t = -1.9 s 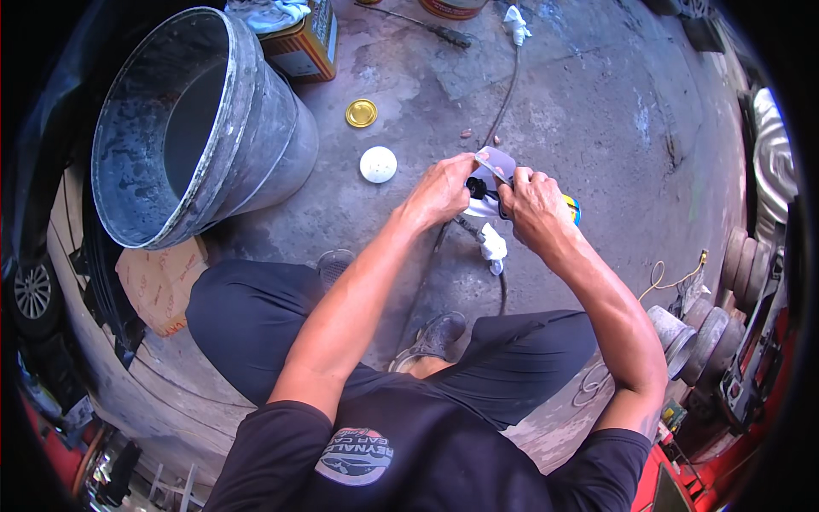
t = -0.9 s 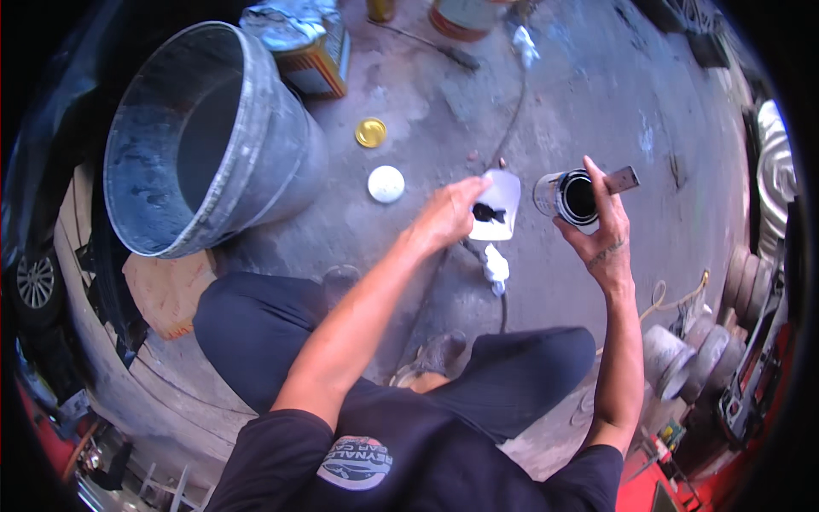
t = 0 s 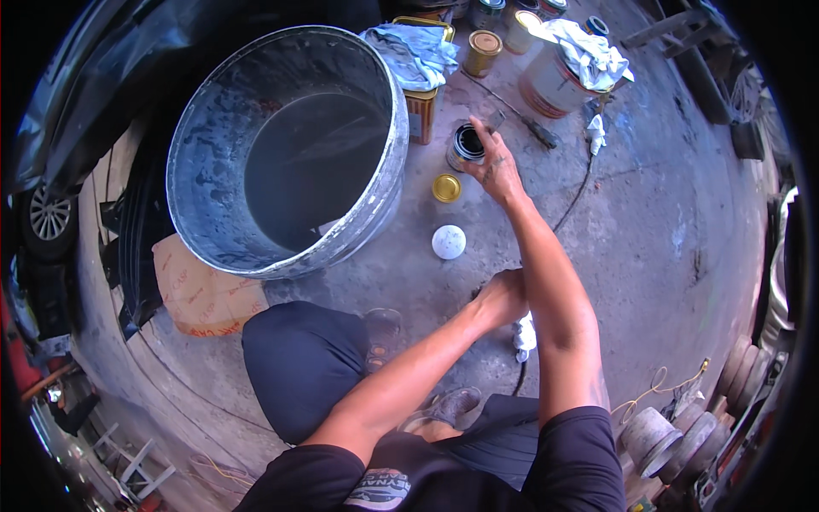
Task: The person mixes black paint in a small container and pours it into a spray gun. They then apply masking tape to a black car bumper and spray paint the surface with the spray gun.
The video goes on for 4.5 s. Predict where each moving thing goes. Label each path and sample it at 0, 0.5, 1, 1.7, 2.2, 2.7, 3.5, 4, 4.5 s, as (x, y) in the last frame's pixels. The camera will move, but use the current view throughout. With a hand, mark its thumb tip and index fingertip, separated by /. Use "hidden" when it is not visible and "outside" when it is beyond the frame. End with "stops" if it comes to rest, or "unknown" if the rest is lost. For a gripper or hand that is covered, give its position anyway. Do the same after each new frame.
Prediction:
white paper paint strainer: (544, 286) (545, 288) (535, 282) (537, 289) (536, 283) (539, 273) (523, 271) (519, 272) (517, 262)
spray gun with metal cup: (519, 323) (519, 323) (517, 320) (516, 316) (516, 309) (516, 302) stops
left hand: (529, 290)/(532, 289) (518, 287)/(545, 262) (509, 281)/(537, 254) (522, 323)/(545, 268) (515, 289)/(531, 276) (526, 286)/(544, 252) (514, 274)/(539, 244) (513, 278)/(530, 261) (507, 270)/(527, 248)
right hand: (465, 166)/(474, 117) (588, 285)/(595, 247) (499, 322)/(499, 295) (497, 318)/(495, 291) stops

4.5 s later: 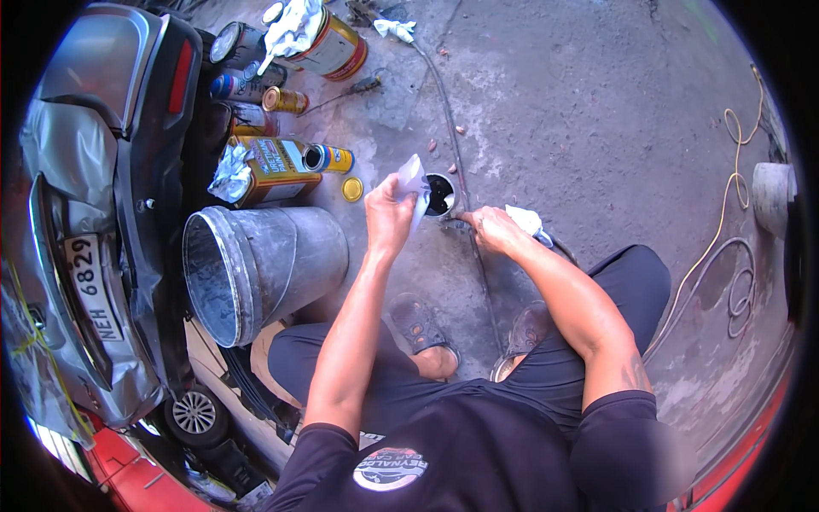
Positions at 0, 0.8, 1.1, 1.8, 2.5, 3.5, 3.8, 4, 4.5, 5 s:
white paper paint strainer: (413, 187) (409, 196) (419, 208) (425, 211) (415, 206) (305, 153) (308, 157) stops
left hand: (412, 200)/(407, 170) (410, 202)/(409, 182) (415, 198)/(425, 190) (422, 206)/(427, 200) (418, 207)/(410, 187) (302, 155)/(293, 144) (304, 155)/(300, 145) (307, 156)/(304, 148) (319, 162)/(302, 143) (311, 161)/(308, 154)

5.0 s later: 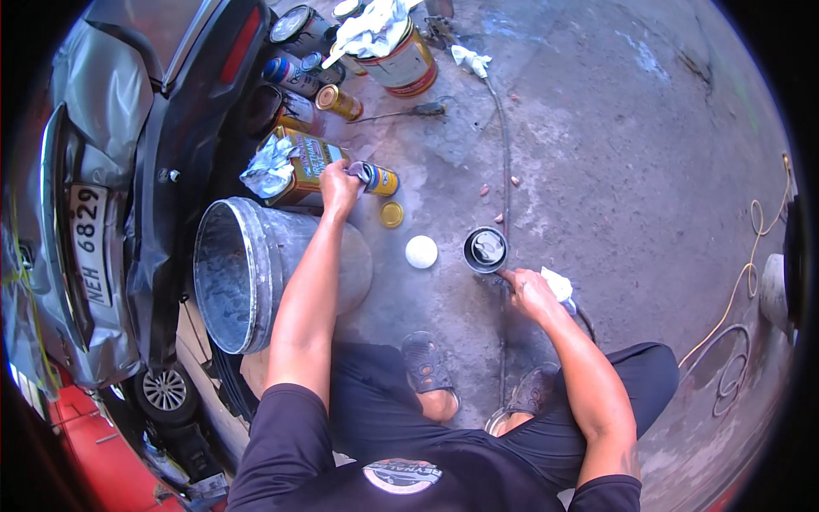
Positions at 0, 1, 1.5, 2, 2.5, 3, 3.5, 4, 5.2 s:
spray gun with metal cup: (489, 264) (487, 261) (483, 261) (485, 259) (484, 259) (488, 263) (488, 269) (497, 269) (583, 287)
round white spray gun cup lid: (421, 251) (424, 250) (424, 257) (396, 252) (463, 245) (480, 242) (484, 245) (489, 245) (595, 261)
left hand: (355, 174)/(352, 166) (426, 257)/(419, 228) (431, 266)/(431, 239) (406, 256)/(399, 237) (471, 258)/(460, 216) (484, 266)/(493, 229) (490, 267)/(496, 230) (508, 275)/(507, 230) (437, 384)/(455, 341)
right hand: (519, 294)/(495, 268) (520, 291)/(495, 266) (518, 289)/(494, 267) (516, 290)/(493, 266) (514, 290)/(493, 266) (510, 290)/(495, 269) (510, 290)/(493, 267) (511, 287)/(507, 283) (593, 324)/(587, 309)

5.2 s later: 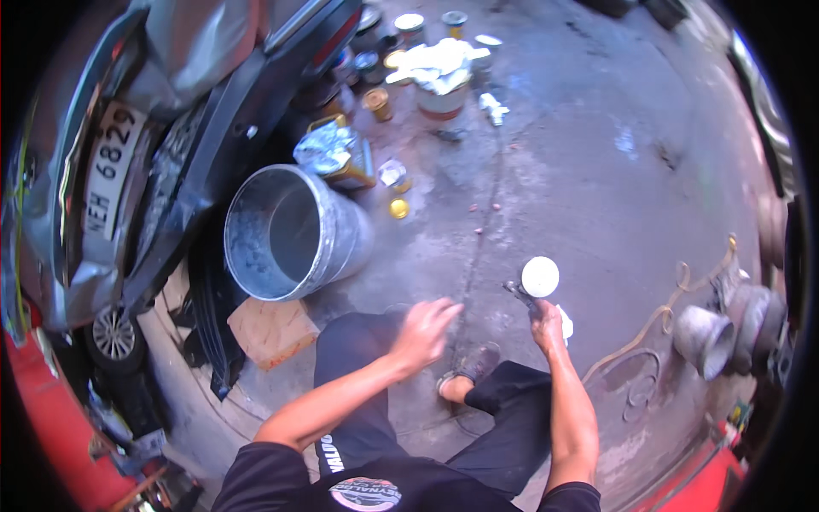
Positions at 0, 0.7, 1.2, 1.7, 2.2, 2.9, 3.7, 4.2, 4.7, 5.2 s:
spray gun with metal cup: (529, 292) (530, 491) outside outside outside outside hidden outside outside outside
round white spray gun cup lid: (540, 276) (550, 477) outside outside outside outside hidden outside outside outside
air hose with white rag wrapped at its end: hidden (591, 478) outside outside outside outside outside outside outside outside
left hand: (440, 336)/(459, 307) (354, 374)/(363, 362) (393, 358)/(397, 349) (476, 402)/(475, 397) (486, 487)/(499, 483) outside unknown
right hand: (533, 317)/(530, 307) (514, 509)/(526, 495) outside outside outside outside outside outside outside outside

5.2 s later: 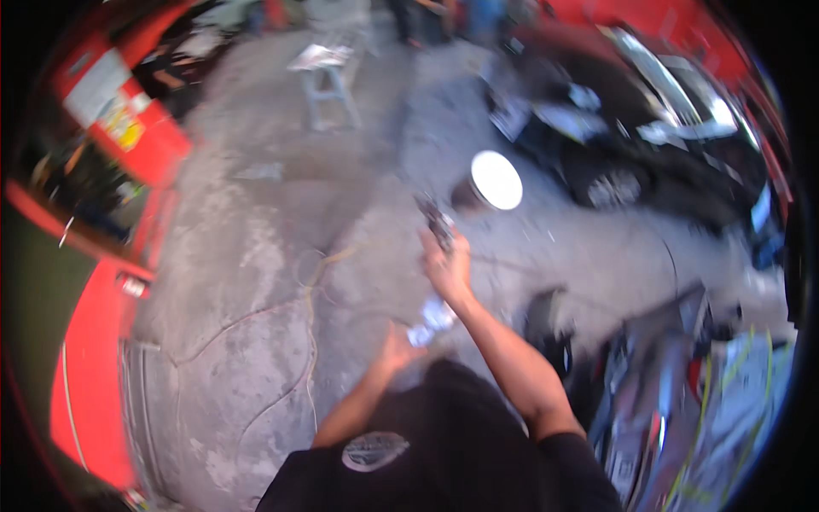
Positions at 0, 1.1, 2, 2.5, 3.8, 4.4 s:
spray gun with metal cup: (454, 211) (662, 189) hidden hidden (755, 208) (759, 217)
round white spray gun cup lid: (496, 180) (687, 187) hidden hidden (764, 208) (767, 219)
air hose with white rag wrapped at its end: (412, 338) (532, 203) (617, 179) (646, 186) (712, 221) (730, 221)
left hand: (389, 321)/(417, 330) (518, 211)/(518, 213) (609, 182)/(605, 187) (637, 197)/(635, 202) (700, 226)/(698, 228) (711, 222)/(710, 224)
right hand: (426, 232)/(430, 235) (643, 184)/(640, 190) (690, 165)/(690, 169) (709, 172)/(712, 174) (749, 206)/(748, 209) (754, 213)/(752, 216)

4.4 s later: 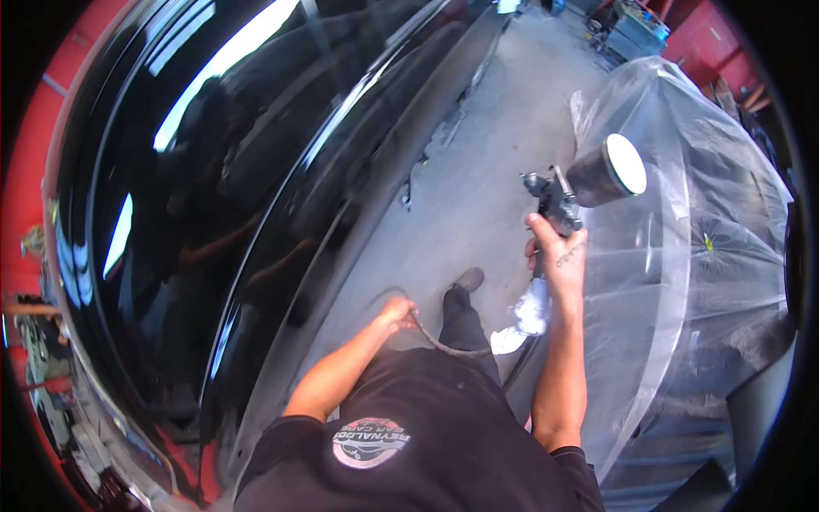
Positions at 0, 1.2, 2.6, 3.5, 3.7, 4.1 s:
spray gun with metal cup: (569, 195) outside outside outside stops
round white spray gun cup lid: (626, 164) outside outside outside stops
air hose with white rag wrapped at its end: (442, 347) (550, 65) (574, 1) outside outside outside
left hand: (413, 303)/(415, 305) (518, 78)/(519, 79) (553, 14)/(554, 16) (556, 0)/(557, 1) (558, 0)/(560, 1) outside
right hand: (533, 216)/(532, 232) (576, 3)/(575, 7) outside outside outside outside

